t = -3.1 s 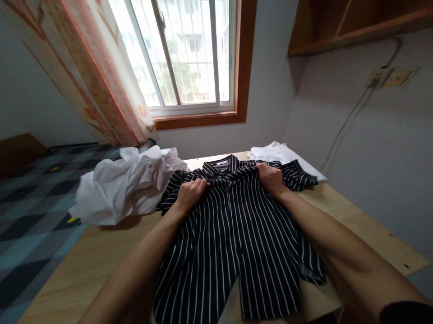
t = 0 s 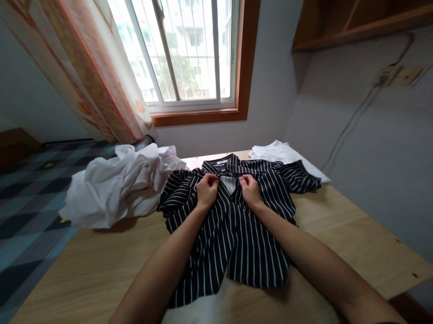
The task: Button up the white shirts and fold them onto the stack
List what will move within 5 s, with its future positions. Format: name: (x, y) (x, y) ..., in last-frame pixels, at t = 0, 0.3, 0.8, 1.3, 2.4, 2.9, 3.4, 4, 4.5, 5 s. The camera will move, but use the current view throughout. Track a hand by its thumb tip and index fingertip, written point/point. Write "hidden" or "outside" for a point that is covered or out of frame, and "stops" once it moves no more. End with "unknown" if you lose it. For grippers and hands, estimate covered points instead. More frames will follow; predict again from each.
left hand: (217, 181)/(219, 180) (225, 187)/(224, 185) (231, 200)/(230, 200) (232, 200)/(230, 202) (217, 184)/(214, 184) (227, 215)/(229, 211) (216, 203)/(217, 203) (237, 211)/(234, 212) (239, 204)/(234, 203) (242, 204)/(236, 203)
right hand: (240, 177)/(239, 180) (241, 175)/(240, 178) (237, 190)/(235, 188) (237, 199)/(236, 202) (245, 187)/(247, 181) (243, 205)/(238, 207) (251, 208)/(239, 210) (248, 201)/(239, 198) (241, 202)/(239, 204) (242, 202)/(241, 204)

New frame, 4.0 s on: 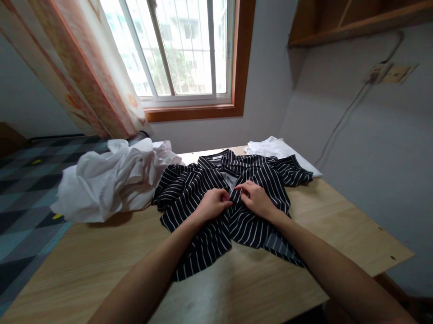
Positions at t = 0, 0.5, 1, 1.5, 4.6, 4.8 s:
black shirt with white stripes: (231, 203) (231, 203) (232, 203) (232, 203) (104, 179) (104, 179)
white collared shirt: (279, 150) (279, 150) (279, 150) (279, 150) (279, 160) (279, 161)
left hand: (231, 204)/(229, 205) (233, 197)/(229, 196) (236, 197)/(230, 196) (233, 194)/(232, 192) (180, 238)/(185, 227) (202, 221)/(206, 214)
right hand: (242, 194)/(234, 192) (235, 195)/(234, 197) (237, 195)/(236, 197) (236, 190)/(236, 194) (278, 175)/(279, 178) (273, 174)/(278, 176)

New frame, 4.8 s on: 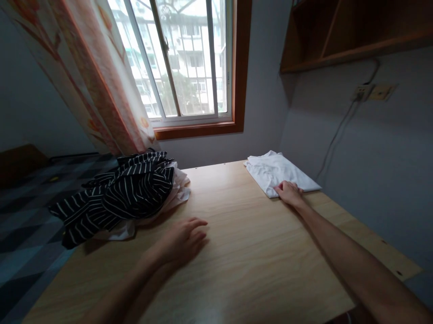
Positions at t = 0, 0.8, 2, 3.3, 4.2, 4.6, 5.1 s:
white collared shirt: (279, 174) (229, 202) (230, 234) (237, 236) (233, 238) (230, 235) (230, 233)
left hand: (205, 233)/(209, 227) (208, 204)/(217, 206) (207, 193)/(205, 184) (181, 197)/(182, 202) (221, 193)/(219, 188) (222, 184)/(221, 183) (222, 182)/(218, 183)
right hand: (274, 187)/(279, 188) (228, 235)/(236, 242) outside (283, 189)/(281, 182) (228, 180)/(227, 181) (226, 181)/(224, 182) (230, 184)/(226, 183)

